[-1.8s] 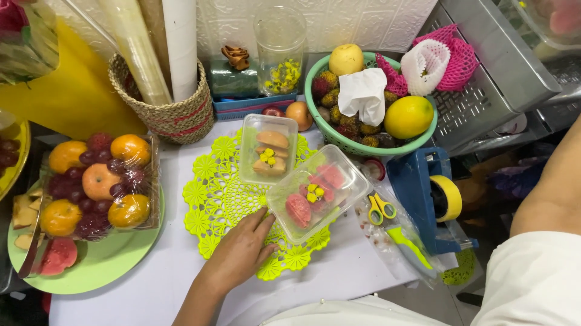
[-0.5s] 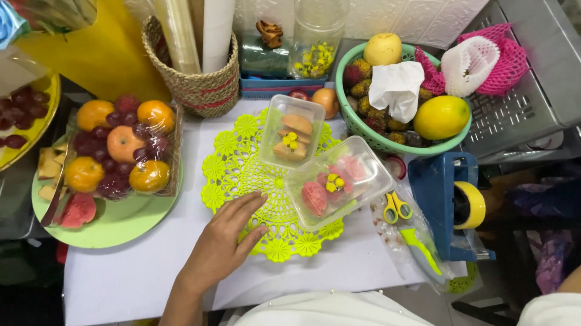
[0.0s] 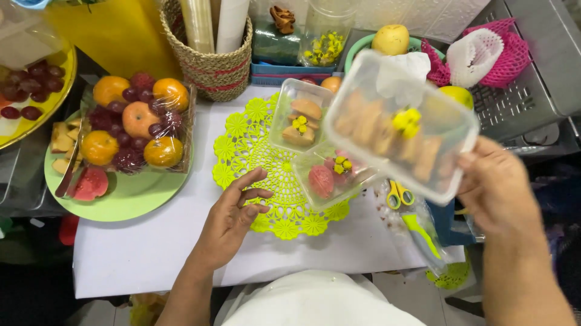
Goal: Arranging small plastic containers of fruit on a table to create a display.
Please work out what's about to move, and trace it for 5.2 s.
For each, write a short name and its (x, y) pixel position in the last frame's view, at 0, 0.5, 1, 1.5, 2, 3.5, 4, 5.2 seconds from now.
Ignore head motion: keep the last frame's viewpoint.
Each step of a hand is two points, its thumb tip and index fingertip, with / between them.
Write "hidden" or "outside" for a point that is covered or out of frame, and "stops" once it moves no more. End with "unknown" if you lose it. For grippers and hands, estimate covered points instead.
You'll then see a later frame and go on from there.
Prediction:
small clear container of tan fruit slices: (301, 116) (301, 116) (301, 116) (301, 116) (301, 116) (301, 116) (301, 116) (348, 57)
long clear container of tan fruit slices: (401, 125) (253, 215) (225, 202) (241, 195) (252, 192) (259, 190) stops
left hand: (253, 207)/(258, 172) (190, 242)/(201, 186) (185, 217)/(173, 192) (206, 206)/(191, 180) (224, 210)/(201, 183) (225, 213)/(211, 178) (209, 221)/(203, 180) (227, 230)/(204, 182)
right hand: (454, 159)/(445, 152) (308, 214)/(311, 216) (305, 244)/(303, 222) (319, 226)/(313, 224) (316, 240)/(323, 224) (384, 184)/(419, 159) (363, 126)/(368, 96) (388, 38)/(393, 43)

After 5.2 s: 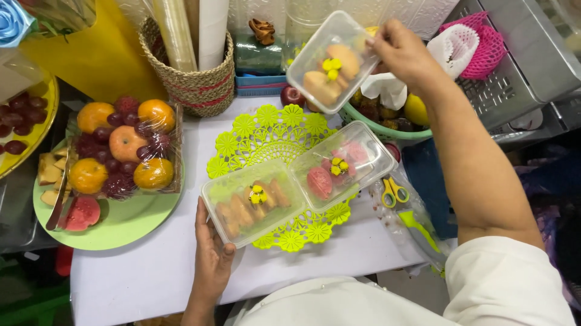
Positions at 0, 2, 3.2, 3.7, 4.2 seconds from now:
small clear container of tan fruit slices: (332, 62) (377, 70) stops
clear container of pink guava slices: (342, 166) (342, 166) (339, 176) (345, 181) (343, 183)
long clear container of tan fruit slices: (254, 200) (243, 207) (245, 210) (250, 212) (255, 212)
lime green lace-pattern tray: (281, 177) (273, 180) (277, 184) (282, 187) (284, 193)
left hand: (228, 246)/(201, 199) (256, 258)/(239, 252) (262, 244)/(257, 233) (264, 253)/(263, 244) (225, 257)/(188, 222)
right hand: (370, 40)/(375, 45) outside unknown

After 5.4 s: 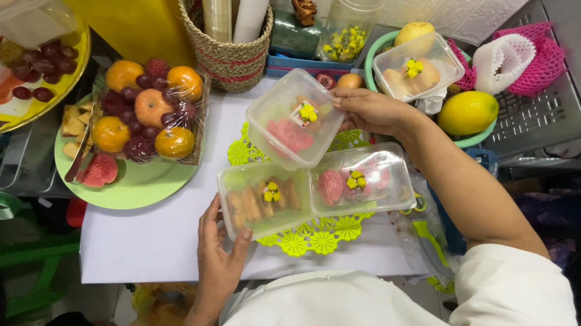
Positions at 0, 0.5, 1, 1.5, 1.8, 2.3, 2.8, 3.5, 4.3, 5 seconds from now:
clear container of mixed pink and tan fruit slices: (297, 119) (302, 108) (309, 105) (301, 114) (301, 105) (285, 104) (288, 115) (284, 110) (294, 112) (294, 107)
left hand: (247, 230)/(216, 197) (247, 233)/(216, 199) (245, 234)/(216, 201) (245, 235)/(215, 201) (233, 235)/(199, 198) (254, 138)/(236, 114) (247, 129)/(242, 110) (244, 85)/(252, 82) (265, 87)/(248, 63) (235, 184)/(231, 156)
right hand: (333, 102)/(316, 100) (341, 87)/(330, 86) (342, 78)/(331, 80) (331, 85)/(324, 90) (341, 83)/(335, 92) (335, 101)/(330, 97) (333, 122)/(334, 129) (335, 129)/(336, 111) (346, 127)/(346, 126) (393, 157)/(390, 145)

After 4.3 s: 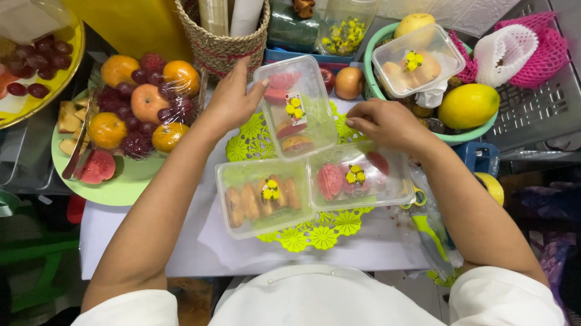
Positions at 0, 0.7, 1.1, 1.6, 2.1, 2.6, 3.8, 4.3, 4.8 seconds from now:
long clear container of tan fruit slices: (265, 196) (270, 196) (269, 197) (268, 193) (266, 187) (265, 181) stops
left hand: (266, 81)/(248, 57) (237, 180)/(233, 152) (222, 183)/(231, 155) (221, 177)/(232, 151) (220, 169)/(230, 144) (221, 158)/(219, 136) (206, 216)/(200, 188) (210, 213)/(205, 187) (203, 212)/(203, 187)
right hand: (348, 122)/(349, 121) (395, 151)/(392, 139) (396, 144)/(394, 133) (400, 135)/(399, 129) (396, 134)/(396, 126) (407, 134)/(406, 123) unknown

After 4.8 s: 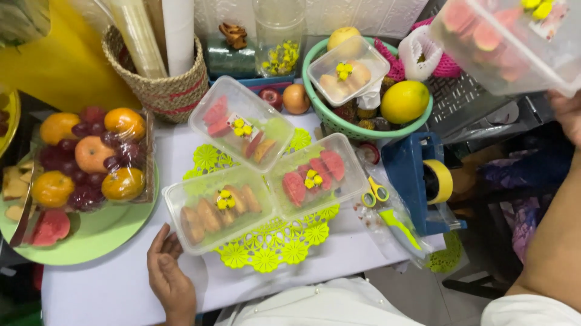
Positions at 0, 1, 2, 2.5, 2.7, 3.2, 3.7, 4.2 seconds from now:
labelled clear container of pink guava slices: (508, 41) (219, 306) hidden hidden hidden (242, 302) (281, 277) (283, 268)
left hand: (163, 256)/(163, 230) outside/(165, 276) unknown
right hand: outside/(569, 63) (275, 265)/(282, 266) (203, 255)/(194, 224) (263, 259)/(250, 246) (271, 254)/(261, 244) outside/(284, 247) (327, 270)/(320, 222) (321, 240)/(305, 217)

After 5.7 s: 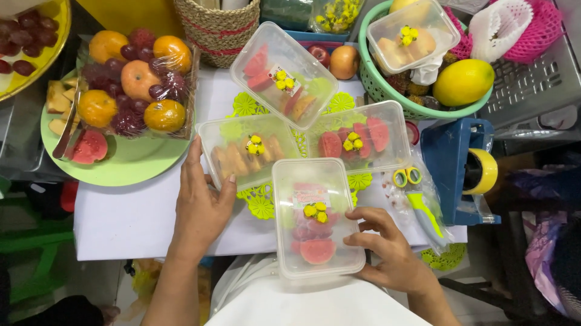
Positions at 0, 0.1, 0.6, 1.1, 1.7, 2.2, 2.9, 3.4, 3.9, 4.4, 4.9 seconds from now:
long clear container of tan fruit slices: (250, 152) (248, 152) (249, 155) (245, 155) (245, 155) (248, 157) (243, 156) (241, 154) stops
labelled clear container of pink guava slices: (318, 216) (318, 217) (323, 213) (319, 188) (319, 183) (332, 211) (320, 206) (318, 205) stops
left hand: (230, 180)/(195, 140) (229, 179)/(191, 139) (229, 180)/(193, 141) (233, 183)/(195, 144) (241, 191)/(201, 148) (246, 193)/(203, 149) (244, 193)/(196, 148) (236, 198)/(183, 153) (223, 198)/(194, 158) (223, 199)/(193, 160) (224, 202)/(192, 165)
right hand: (346, 266)/(347, 240) (354, 259)/(352, 245) (358, 262)/(370, 249) (353, 233)/(356, 228) (358, 225)/(363, 224) (382, 242)/(388, 239) (375, 220)/(377, 218) (369, 221)/(365, 209) (376, 215)/(369, 195) (373, 241)/(367, 196) (367, 216)/(356, 195)

